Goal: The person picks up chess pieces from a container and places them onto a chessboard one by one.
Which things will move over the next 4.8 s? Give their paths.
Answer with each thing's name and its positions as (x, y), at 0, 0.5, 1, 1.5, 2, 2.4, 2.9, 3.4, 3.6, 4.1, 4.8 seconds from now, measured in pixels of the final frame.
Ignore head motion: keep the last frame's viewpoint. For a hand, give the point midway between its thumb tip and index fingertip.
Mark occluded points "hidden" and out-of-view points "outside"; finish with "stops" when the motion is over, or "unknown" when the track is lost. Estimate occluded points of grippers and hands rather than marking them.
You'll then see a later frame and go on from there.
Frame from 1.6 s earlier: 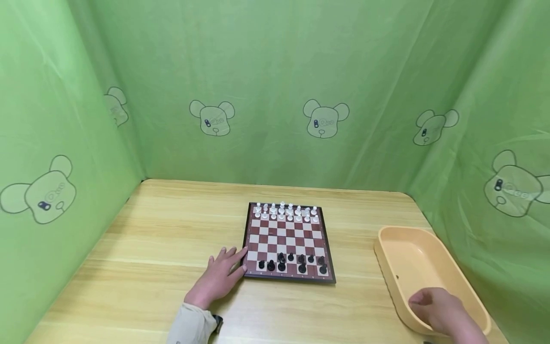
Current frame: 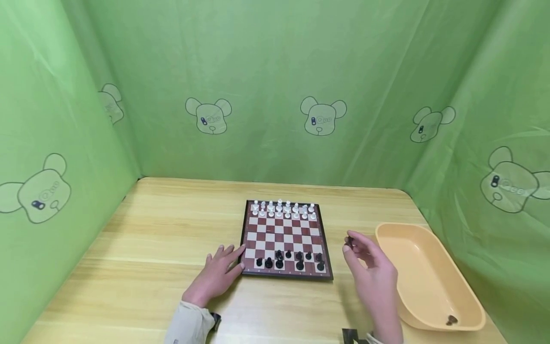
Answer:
black chess rook: (350, 242) (338, 238) (322, 233) (310, 234) (326, 227) (276, 245) (251, 253) (249, 259) stops
right hand: (358, 239) (349, 239) (333, 233) (320, 232) (337, 227) (288, 243) (262, 251) (259, 256) (259, 257) (259, 257) (282, 265)

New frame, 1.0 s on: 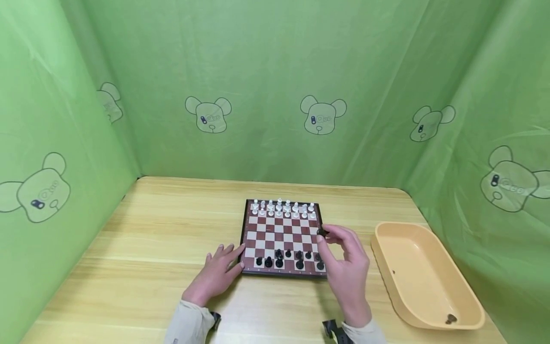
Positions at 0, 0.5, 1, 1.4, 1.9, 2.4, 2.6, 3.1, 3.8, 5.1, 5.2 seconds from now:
black chess rook: (322, 232) (310, 234) (326, 226) (276, 245) (251, 252) (248, 259) stops
right hand: (333, 232) (320, 232) (337, 226) (288, 243) (262, 250) (258, 256) (259, 257) (259, 256) (282, 265) unknown

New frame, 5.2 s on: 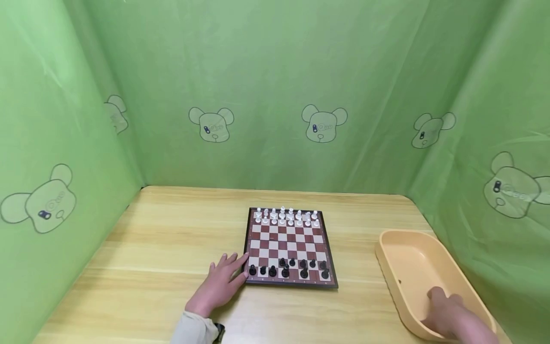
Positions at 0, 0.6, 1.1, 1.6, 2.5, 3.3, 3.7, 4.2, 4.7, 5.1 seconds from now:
black chess pawn: hidden hidden (428, 308) (408, 274) (337, 229) (294, 234) (279, 239) (272, 251) (272, 259) (272, 261)

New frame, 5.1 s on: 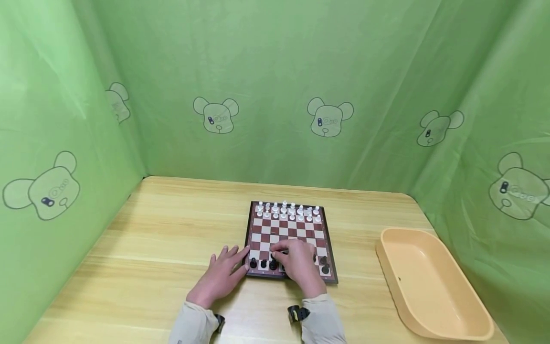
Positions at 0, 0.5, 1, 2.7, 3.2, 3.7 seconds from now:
right hand: (284, 250) (286, 247) (339, 250) unknown

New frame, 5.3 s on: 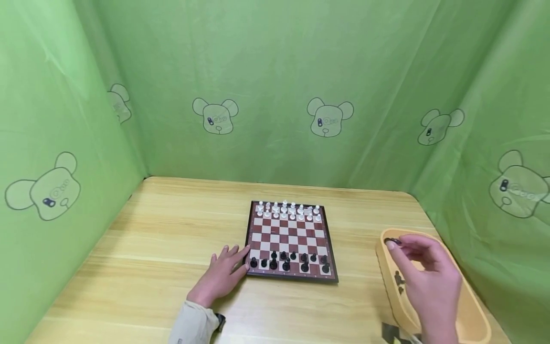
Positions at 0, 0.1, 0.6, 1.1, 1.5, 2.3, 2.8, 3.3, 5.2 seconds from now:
black chess knight: (393, 242) (377, 239) (340, 236) (330, 244) (325, 249) (316, 261) (315, 266) stops
right hand: (405, 242) (393, 239) (354, 236) (340, 240) (336, 245) (328, 259) (328, 263) (327, 265) (406, 277)

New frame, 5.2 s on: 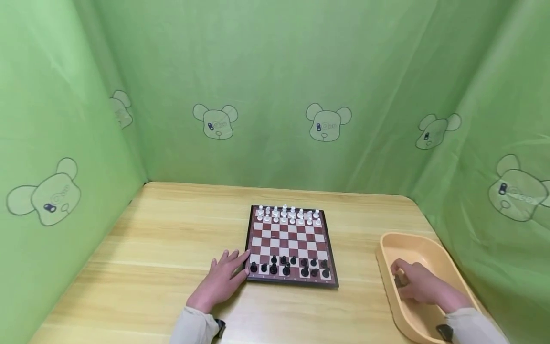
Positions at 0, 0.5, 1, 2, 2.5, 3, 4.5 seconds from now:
black chess pawn: (398, 278) (400, 276) (401, 276) (411, 269) (407, 249) (368, 252) (291, 222)
right hand: (407, 282) (405, 279) (405, 277) (420, 265) (414, 248) (376, 250) (302, 222)

